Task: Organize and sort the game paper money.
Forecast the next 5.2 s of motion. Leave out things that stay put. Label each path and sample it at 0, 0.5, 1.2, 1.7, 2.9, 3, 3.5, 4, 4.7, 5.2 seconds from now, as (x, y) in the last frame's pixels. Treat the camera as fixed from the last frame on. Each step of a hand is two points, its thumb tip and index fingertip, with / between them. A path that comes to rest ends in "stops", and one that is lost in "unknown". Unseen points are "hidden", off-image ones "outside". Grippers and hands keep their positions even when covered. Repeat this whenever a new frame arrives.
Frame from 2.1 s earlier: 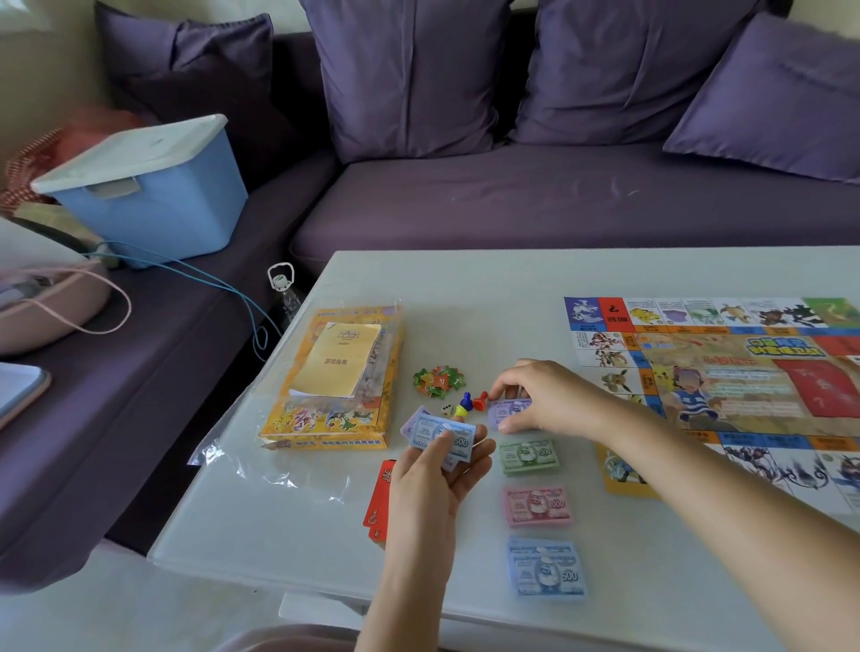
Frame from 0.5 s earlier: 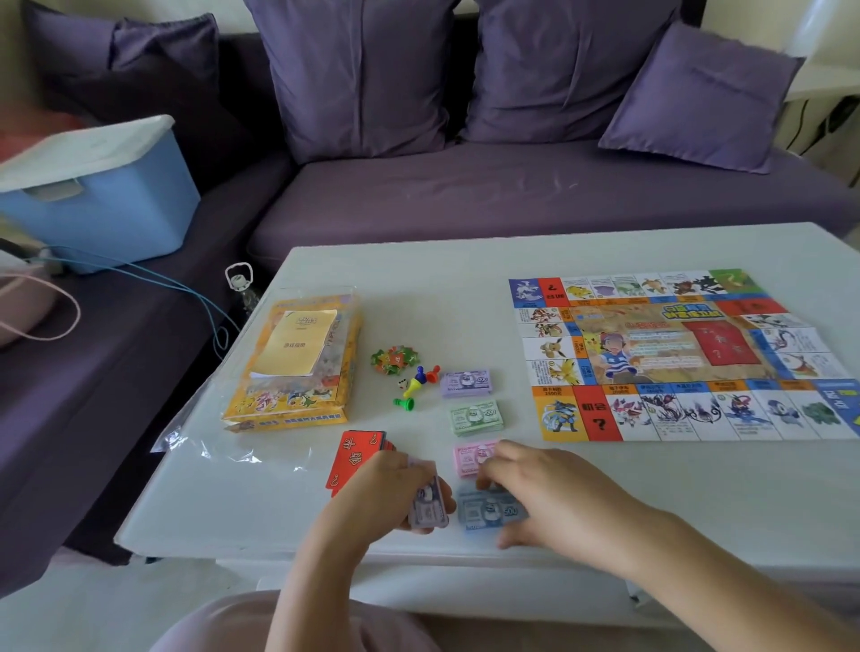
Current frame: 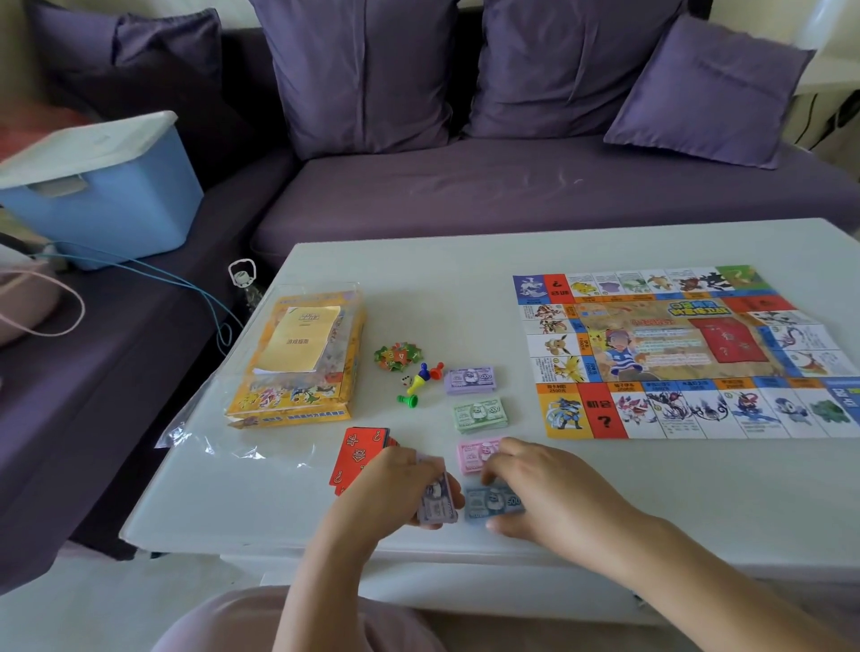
bunch of play money bills: (435, 495) (449, 445) (467, 409) (473, 411) (378, 393) (378, 395) (375, 391) (378, 392) (400, 396) (453, 413)
purple play money bill: (435, 495) (454, 448) (522, 413) (556, 425) (478, 366) (474, 361) (466, 376) stops
pink play money bill: hidden hidden (461, 387) (470, 396) (392, 381) (394, 381) (391, 378) (394, 379) (416, 389) (473, 407)
left hand: (438, 464)/(457, 498) (453, 427)/(474, 430) (469, 412)/(478, 404) (486, 419)/(476, 398) (393, 385)/(395, 385) (393, 386)/(396, 387) (392, 382)/(395, 384) (393, 384)/(396, 387) (412, 393)/(418, 388) (470, 415)/(477, 410)
right hand: (474, 507)/(468, 464) (462, 464)/(481, 450) (532, 436)/(528, 433) (559, 432)/(557, 428) (467, 354)/(457, 346) (461, 351)/(452, 347) (464, 379)/(453, 338) (459, 388)/(442, 359) (458, 348)/(453, 345) (487, 409)/(484, 412)

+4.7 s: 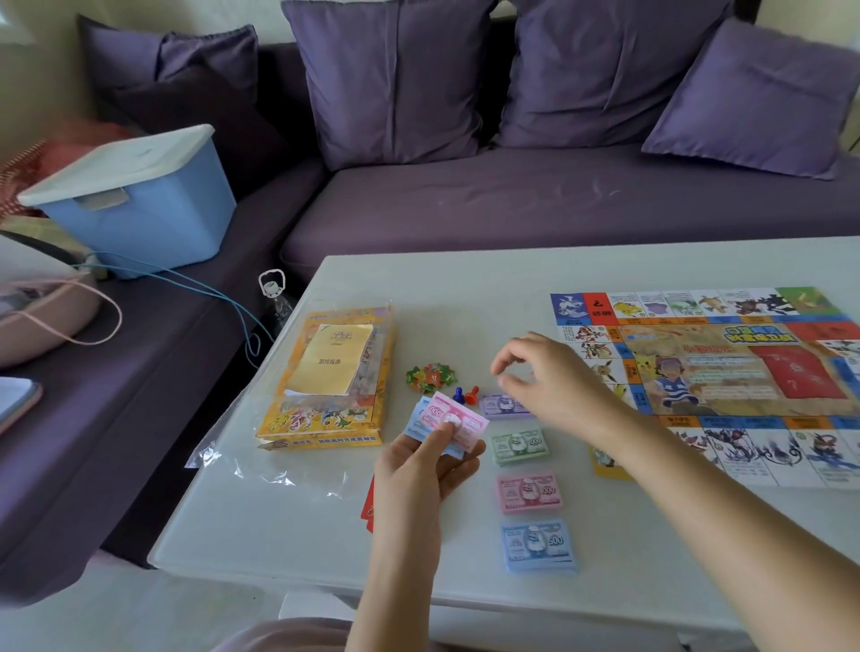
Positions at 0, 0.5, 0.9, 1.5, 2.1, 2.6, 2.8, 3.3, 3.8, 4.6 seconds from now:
bunch of play money bills: (438, 426) (496, 450) (505, 452) (467, 469) (463, 469) (465, 468) (467, 469) (473, 473) (464, 467) (517, 467)
pink play money bill: (454, 419) (518, 443) (564, 433) (561, 464) (535, 487) (534, 489) (534, 489) (535, 489) (528, 488) (528, 488)
left hand: (450, 424)/(457, 418) (515, 452)/(523, 447) (519, 461)/(520, 451) (464, 466)/(478, 469) (464, 471)/(473, 472) (466, 469)/(472, 469) (470, 471)/(473, 470) (473, 472)/(484, 474) (467, 463)/(474, 459) (490, 462)/(515, 467)
right hand: (498, 374)/(493, 371) (534, 447)/(530, 449) (579, 441)/(570, 444) (567, 442)/(555, 444) (520, 470)/(503, 460) (552, 492)/(546, 450) (549, 510)/(537, 452) (535, 493)/(524, 470) (525, 455)/(532, 451) (560, 467)/(551, 472)

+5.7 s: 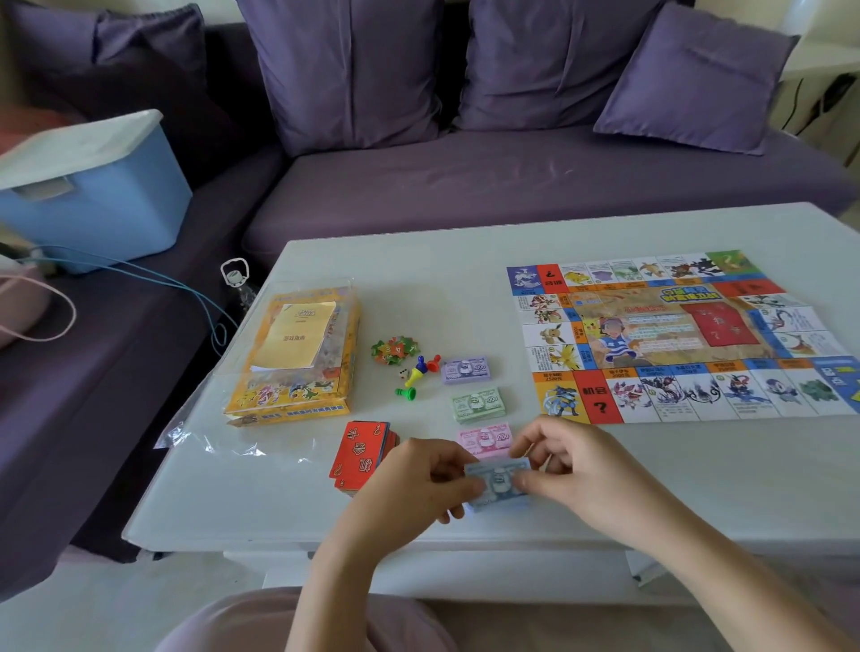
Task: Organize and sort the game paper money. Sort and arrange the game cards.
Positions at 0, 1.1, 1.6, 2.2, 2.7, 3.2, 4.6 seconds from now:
deck of red-backed game cards: (361, 454) (361, 454) (361, 454) (376, 456) (381, 457) (385, 452) (561, 418)
left hand: (479, 480)/(483, 481) (484, 506)/(478, 468) (478, 514)/(478, 472) (402, 460)/(346, 439) (407, 455)/(362, 434) (406, 454)/(351, 437) (565, 383)/(579, 402)
right hand: (508, 481)/(510, 461) (492, 498)/(491, 464) (493, 513)/(494, 472) (568, 474)/(590, 478) (579, 470)/(591, 474) (627, 460)/(636, 459) (640, 462)/(604, 377)

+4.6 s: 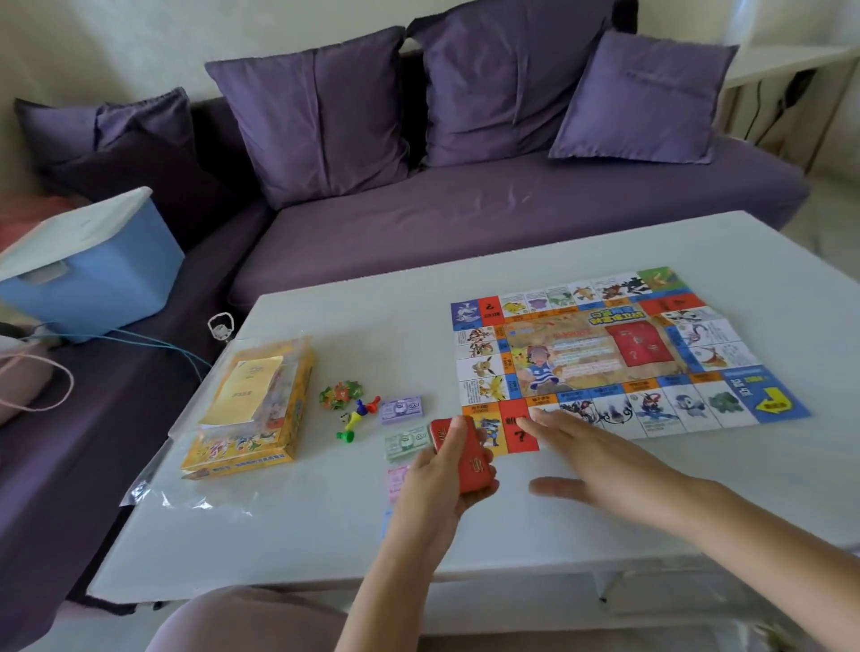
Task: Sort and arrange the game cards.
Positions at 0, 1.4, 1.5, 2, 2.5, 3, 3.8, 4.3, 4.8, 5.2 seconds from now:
deck of red-backed game cards: (461, 453) (509, 450) (504, 452) (508, 458) (527, 465) (513, 477) (509, 472) (527, 515) (372, 483) (423, 504)
red question-mark card: (461, 453) (575, 433) (571, 428) (588, 475) (608, 468) (601, 473) (601, 453) (601, 474) (499, 496) (493, 513)
blue character card: hidden (557, 453) (550, 455) (580, 467) (608, 457) (597, 461) (580, 436) (623, 516) (404, 452) (431, 489)
yellow character card: hidden hidden hidden hidden hidden (522, 469) (526, 466) (539, 533) (396, 478) (450, 501)
left hand: (463, 420)/(484, 435) (515, 437)/(524, 429) (514, 437)/(516, 429) (558, 463)/(547, 448) (556, 462)/(556, 447) (558, 474)/(547, 452) (535, 454)/(533, 437) (557, 525)/(551, 519) (397, 465)/(394, 457) (456, 493)/(456, 476)
right hand: (529, 490)/(515, 408) (556, 448)/(550, 435) (567, 446)/(561, 431) (564, 460)/(559, 452) (571, 451)/(571, 442) (559, 456)/(562, 448) (567, 435)/(561, 434) (562, 475)/(570, 472) (495, 477)/(498, 473) (464, 460)/(466, 471)

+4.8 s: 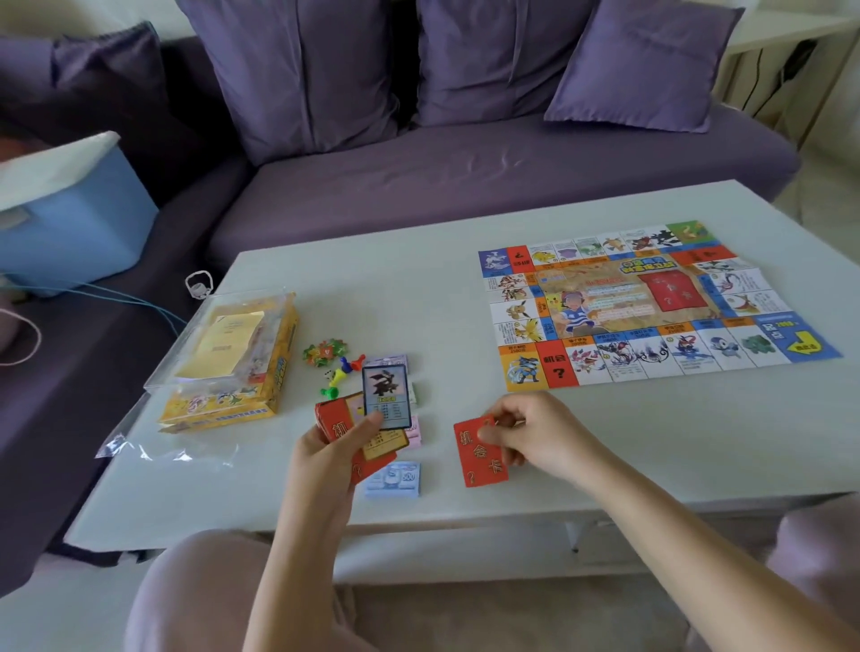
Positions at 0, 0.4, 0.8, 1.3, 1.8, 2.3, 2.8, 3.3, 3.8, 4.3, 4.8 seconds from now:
deck of red-backed game cards: (355, 436) (408, 455) (434, 460) (438, 453) (416, 446) (352, 435) (388, 443) (415, 450) (426, 445) (420, 450) (398, 443)
blue character card: (387, 397) (415, 427) (464, 461) (538, 438) (503, 439) (503, 439) (503, 439) (503, 439) hidden hidden hidden
yellow character card: (379, 433) (432, 454) (461, 451) (534, 433) hidden hidden hidden (527, 452) hidden hidden hidden
red question-mark card: hidden hidden hidden (438, 458) (452, 460) (462, 449) (463, 465) stops
yellow character card: hidden hidden hidden hidden hidden (396, 428) (435, 439) (532, 404) (554, 441) hidden hidden
red question-mark card: hidden hidden hidden hidden hidden hidden hidden (423, 452) (432, 448) (444, 444) (430, 437)
left hand: (380, 419)/(377, 411) (438, 445)/(439, 430) (455, 450)/(462, 439) (438, 440)/(449, 426) (456, 445)/(450, 421) (381, 426)/(373, 413) (418, 434)/(411, 418) (420, 431)/(440, 420) (429, 435)/(441, 422) (443, 444)/(444, 422) (428, 445)/(426, 418)
right hand: (478, 433)/(481, 430) (447, 413)/(449, 425) (479, 449)/(472, 452) (539, 430)/(551, 432) (467, 453)/(488, 464) (470, 439)/(482, 441) (454, 418)/(482, 450) (530, 392)/(519, 396) (531, 428)/(536, 415) (453, 444)/(470, 448) (436, 436)/(452, 438)

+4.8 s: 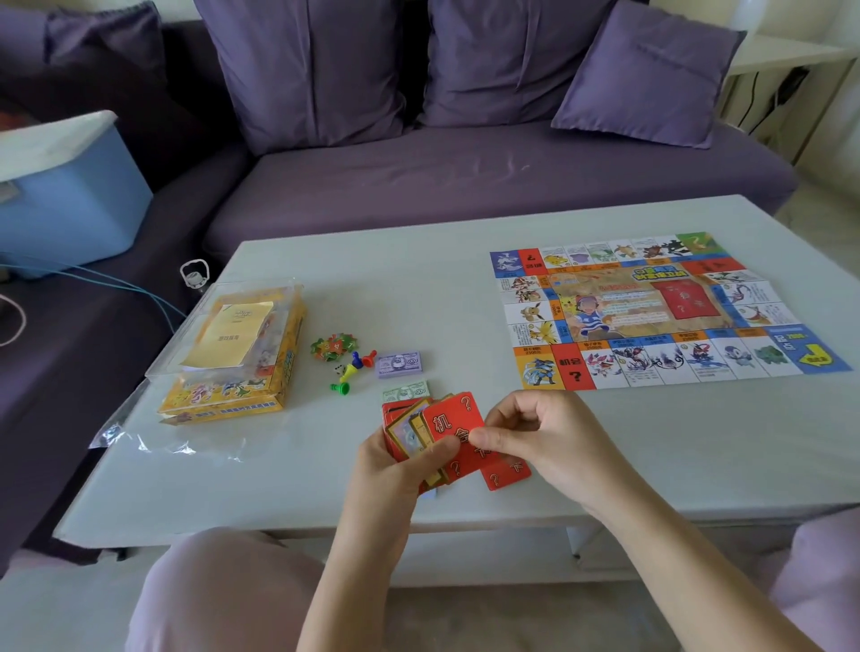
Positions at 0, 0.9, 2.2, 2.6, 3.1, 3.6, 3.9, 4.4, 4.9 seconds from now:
deck of red-backed game cards: (423, 441) (393, 431) (451, 453) (462, 465) (448, 457) (447, 458) (446, 458) (457, 452) (466, 471)
red question-mark card: (460, 436) (502, 431) (505, 458) (505, 458) (505, 458) (505, 458) (505, 458) (505, 458) hidden
yellow character card: hidden (417, 421) (573, 451) (570, 473) hidden hidden hidden hidden hidden
yellow character card: hidden hidden (473, 453) (512, 472) (579, 442) (561, 454) (562, 451) (574, 466) (574, 466)
yellow character card: hidden hidden (434, 445) (463, 461) (447, 451) (446, 453) (443, 454) (464, 447) (521, 428)
left hand: (457, 443)/(450, 416) (420, 431)/(412, 409) (483, 448)/(471, 433) (503, 456)/(492, 451) (450, 437)/(470, 428) (452, 438)/(469, 430) (448, 440)/(468, 432) (460, 441)/(468, 431) (482, 438)/(495, 432)
right hand: (464, 434)/(480, 437) (494, 434)/(505, 413) (552, 417)/(571, 421) (517, 447)/(495, 422) (593, 417)/(595, 423) (543, 461)/(546, 395) (549, 457)/(546, 418) (547, 403)/(550, 388) (526, 418)/(523, 430)

